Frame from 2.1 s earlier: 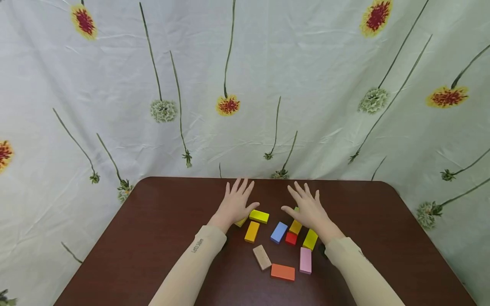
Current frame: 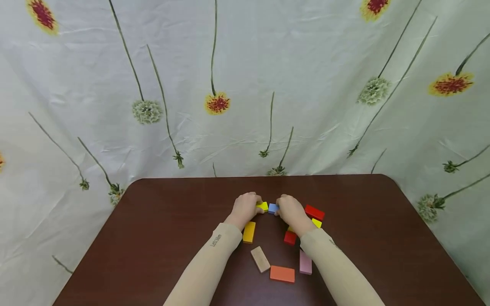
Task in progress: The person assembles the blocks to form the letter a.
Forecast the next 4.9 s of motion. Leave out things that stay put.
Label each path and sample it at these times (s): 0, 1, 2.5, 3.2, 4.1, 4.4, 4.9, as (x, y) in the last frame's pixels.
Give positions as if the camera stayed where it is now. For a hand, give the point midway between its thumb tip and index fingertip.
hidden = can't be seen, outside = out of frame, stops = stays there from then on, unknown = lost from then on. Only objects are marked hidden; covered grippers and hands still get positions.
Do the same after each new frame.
long yellow block: (316, 225) (316, 225) (316, 225) (315, 251) (297, 205) (293, 212) (294, 226)
red rectangular block: (315, 212) hidden (314, 225) (315, 233) stops
small green block: (297, 226) (297, 226) (297, 226) (297, 226) (297, 226) (295, 229) (299, 239)
right hand: (266, 211) (276, 199) (297, 219) (307, 226) (290, 189) (287, 196) (284, 209)

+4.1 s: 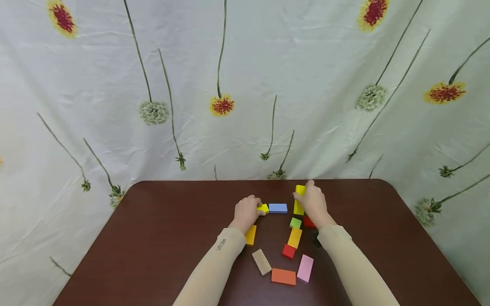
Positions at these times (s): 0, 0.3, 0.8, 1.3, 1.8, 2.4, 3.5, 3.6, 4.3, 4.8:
long yellow block: (299, 200) (296, 207) (296, 220) (294, 223) (293, 223) (293, 222) (294, 222) (295, 222) hidden hidden
small green block: (296, 224) (296, 226) (300, 241) stops
left hand: (254, 209) (254, 209) (254, 209) (254, 208) (254, 208) (254, 208) (254, 206) (253, 203) (238, 215) (244, 231)
right hand: (291, 191) (287, 198) (284, 211) (282, 212) (283, 213) (284, 222) stops

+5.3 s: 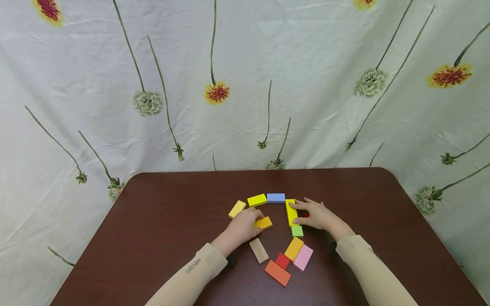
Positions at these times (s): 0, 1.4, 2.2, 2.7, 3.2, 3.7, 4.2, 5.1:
amber block: (263, 224) (282, 230) stops
natural wood block: (259, 250) (259, 250) (259, 250) (260, 254) (258, 254) (257, 241) (261, 231) (267, 232)
left hand: (253, 224) (273, 230) (264, 225) (252, 252) (250, 256) (251, 241) (255, 232) (265, 232)

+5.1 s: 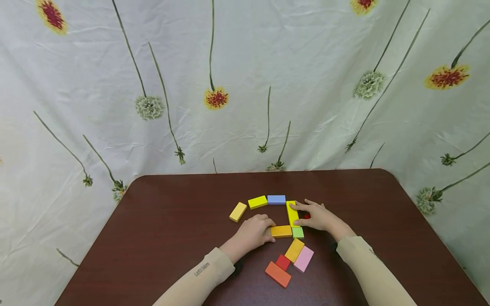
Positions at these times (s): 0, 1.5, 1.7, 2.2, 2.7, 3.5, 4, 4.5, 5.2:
golden yellow block: (294, 250) (294, 250) (294, 250) (294, 250) (294, 250) (300, 261) (302, 260) (300, 251) (299, 249)
pink block: (304, 259) (304, 259) (304, 259) (304, 259) (304, 259) (305, 277) (301, 282) stops
right hand: (283, 214) (282, 217) (282, 217) (283, 214) (281, 248) (287, 262) (290, 256) (288, 247) (290, 235)

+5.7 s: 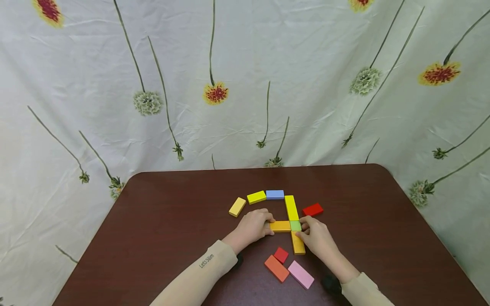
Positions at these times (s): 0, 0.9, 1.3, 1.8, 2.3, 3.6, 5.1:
pale yellow block: (237, 207) (237, 207) (237, 207) (239, 203) (238, 206) (244, 241) (244, 241)
left hand: (265, 227) (265, 228) (266, 225) (237, 200) (229, 205) (237, 238) (241, 233)

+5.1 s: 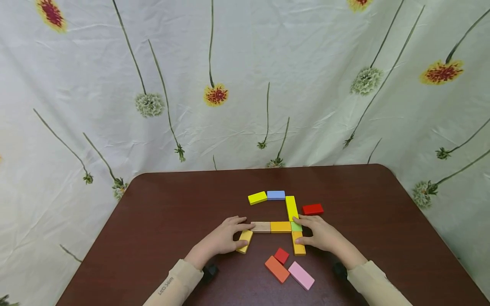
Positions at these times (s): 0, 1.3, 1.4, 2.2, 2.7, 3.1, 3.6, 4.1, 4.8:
red-orange block: (277, 269) (277, 269) (277, 269) (277, 269) (258, 274) (246, 270) (246, 264) stops
right hand: (285, 230) (284, 229) (281, 234) (265, 274) (247, 281) (236, 277) (235, 269) (237, 267) (238, 265)

